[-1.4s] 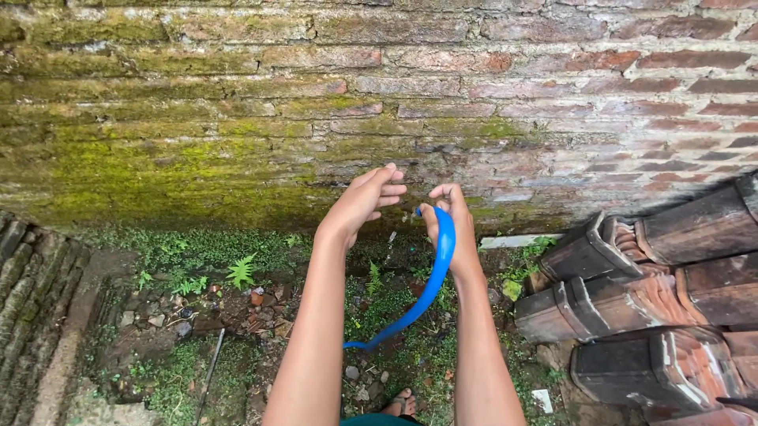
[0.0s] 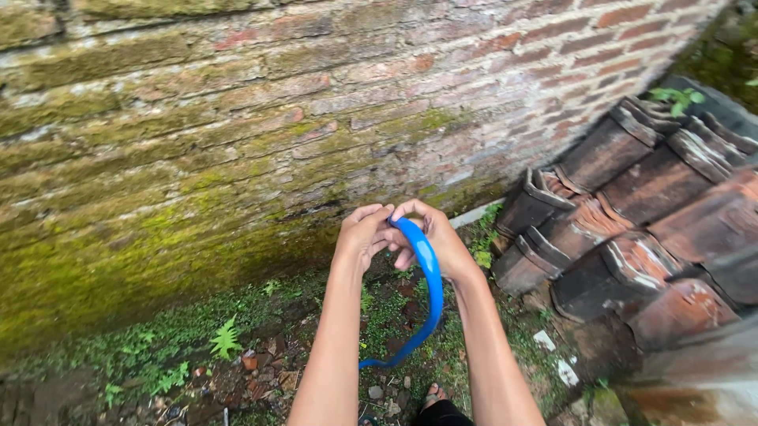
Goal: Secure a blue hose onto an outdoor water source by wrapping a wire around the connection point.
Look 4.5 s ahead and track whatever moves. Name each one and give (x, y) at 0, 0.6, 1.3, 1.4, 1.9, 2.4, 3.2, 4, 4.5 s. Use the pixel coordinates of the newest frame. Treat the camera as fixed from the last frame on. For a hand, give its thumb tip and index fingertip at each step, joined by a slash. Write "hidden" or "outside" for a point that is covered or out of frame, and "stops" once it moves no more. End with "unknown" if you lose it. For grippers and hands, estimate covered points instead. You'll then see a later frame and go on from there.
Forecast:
blue hose: (436, 302) (463, 311) (511, 277) (514, 275) (506, 267) (499, 269) (484, 282) (482, 255) (489, 260)
left hand: (388, 206)/(383, 208) (431, 201)/(421, 196) (467, 187)/(467, 189) (468, 187)/(467, 189) (468, 181)/(462, 185) (422, 173)/(425, 173) (410, 169)/(419, 175) (421, 157)/(425, 163) (423, 158)/(426, 163)
right hand: (390, 234)/(393, 220) (448, 219)/(438, 204) (492, 195)/(479, 187) (493, 194)/(479, 186) (490, 189)/(474, 169) (486, 194)/(461, 170) (464, 205)/(455, 189) (461, 187)/(450, 176) (465, 190)/(456, 182)

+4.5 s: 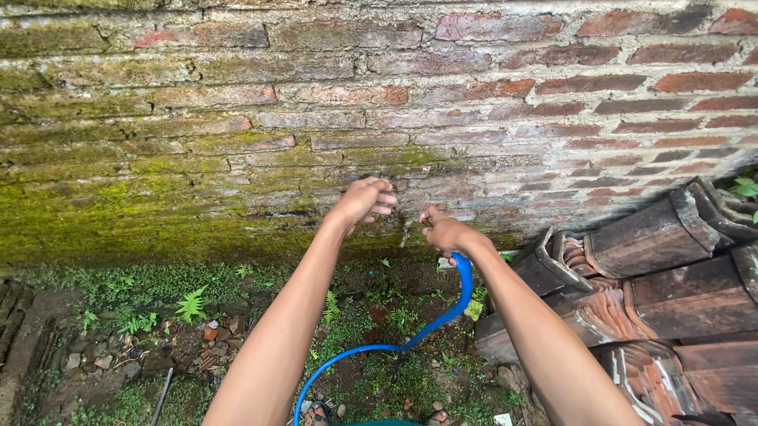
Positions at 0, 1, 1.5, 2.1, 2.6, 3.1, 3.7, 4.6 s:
blue hose: (432, 327) (436, 331) (481, 356) (483, 339) (472, 346) (474, 347) stops
left hand: (383, 183)/(390, 189) (389, 179)/(395, 186) (460, 199)/(462, 204) (509, 183)/(512, 184) (504, 204)/(507, 209) (512, 214)/(512, 217) (501, 211)/(501, 213) (494, 209)/(495, 212)
right hand: (425, 233)/(422, 219) (441, 232)/(438, 221) (516, 257)/(518, 247) (544, 251)/(548, 241) (535, 262)/(544, 261) (531, 265)/(530, 272) (528, 276)/(526, 289) (527, 286)/(526, 295)

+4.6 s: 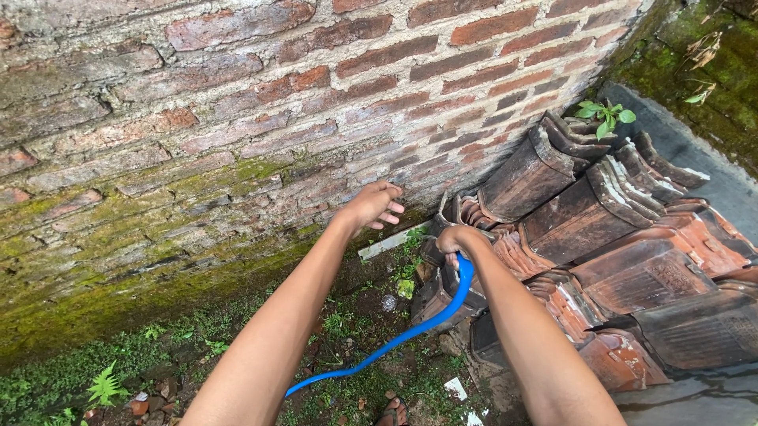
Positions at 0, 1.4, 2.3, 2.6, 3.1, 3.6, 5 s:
blue hose: (412, 333) (459, 337) outside outside outside outside outside
left hand: (397, 191)/(401, 193) (494, 196)/(492, 193) outside outside outside outside outside
right hand: (450, 255)/(450, 264) (486, 216)/(508, 201) outside outside outside outside outside

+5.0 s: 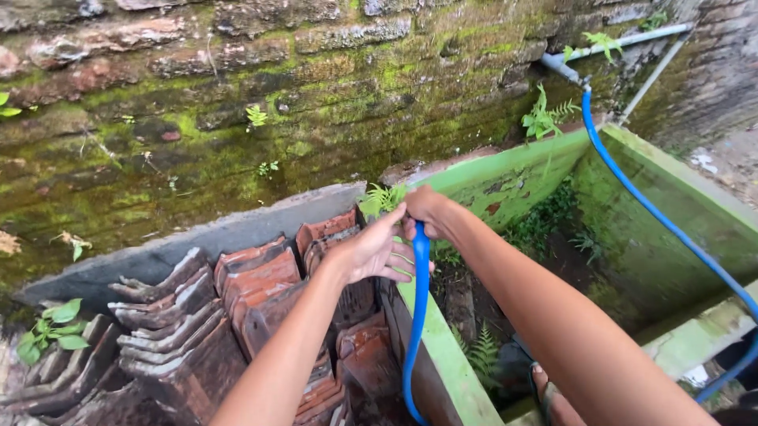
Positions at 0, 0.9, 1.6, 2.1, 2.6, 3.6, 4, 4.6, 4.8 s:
blue hose: (418, 317) (445, 247) (416, 249) (379, 247) (379, 257) (374, 264) (395, 251) (408, 247) (408, 240)
left hand: (401, 196)/(415, 231) (397, 151)/(390, 164) (407, 155)/(420, 180) (378, 185)/(385, 206) (383, 188)/(390, 205) (367, 191)/(367, 203) (393, 182)/(400, 199) (399, 173)/(409, 183) (406, 173)/(418, 184)
right hand: (401, 195)/(397, 203) (407, 183)/(403, 184) (398, 151)/(394, 158) (406, 177)/(390, 172) (410, 195)/(384, 165) (494, 148)/(482, 132) (394, 164)/(396, 166) (411, 171)/(409, 158) (417, 183)/(399, 152)

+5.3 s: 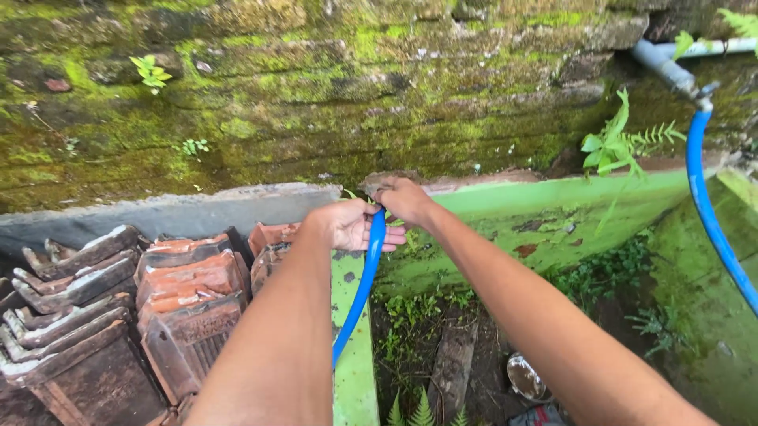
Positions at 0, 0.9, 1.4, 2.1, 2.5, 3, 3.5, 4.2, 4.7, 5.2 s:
blue hose: (367, 278) (377, 272) (479, 271) (434, 292) (426, 290) (418, 290) (415, 288) (395, 289) (382, 306) (385, 307)
left hand: (379, 207)/(395, 222) (377, 183)/(384, 187) (332, 214)/(331, 230) (338, 195)/(336, 199) (341, 201)/(341, 200) (341, 201)/(340, 201) (343, 204)/(336, 194) (344, 200)/(347, 189) (330, 158)/(350, 178) (317, 162)/(345, 183)
right hand: (378, 197)/(378, 186) (367, 200)/(384, 176) (449, 172)/(455, 184) (428, 166)/(432, 181) (418, 177)/(422, 181) (408, 186)/(420, 188) (408, 182)/(416, 175) (377, 191)/(386, 196) (371, 190)/(384, 192) (376, 184)/(385, 186)

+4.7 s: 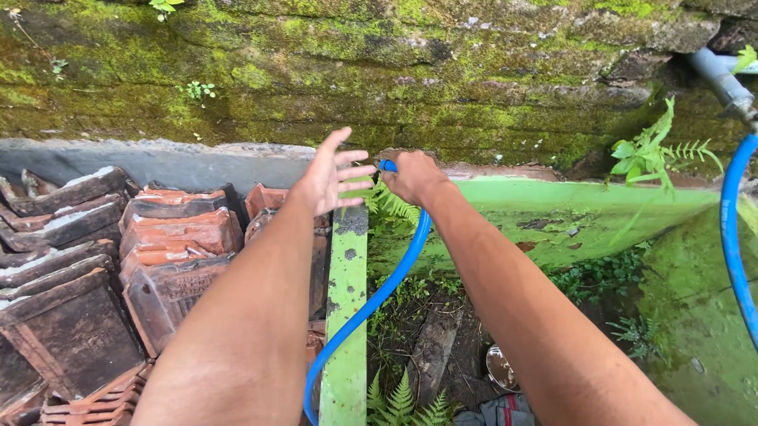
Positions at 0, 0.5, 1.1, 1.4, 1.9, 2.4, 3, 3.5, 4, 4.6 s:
blue hose: (381, 295) (384, 296) (396, 282) (399, 283) (397, 283) (398, 278) (399, 274) (400, 276) (403, 274) (408, 273)
left hand: (349, 132)/(366, 156) (336, 135)/(360, 160) (335, 143)/(347, 160) (325, 141)/(341, 157) (328, 137)/(350, 151) (332, 142)/(354, 160) (359, 137)/(356, 148) (372, 134)/(361, 143) (359, 172)/(362, 168) (356, 197)/(361, 188)
right hand: (386, 172)/(399, 176) (393, 166)/(401, 170) (411, 184)/(418, 185) (423, 180)/(425, 181) (421, 179)/(423, 184) (408, 177)/(410, 182) (392, 174)/(386, 160) (401, 173)/(395, 156) (419, 183)/(415, 157) (435, 189)/(413, 158)

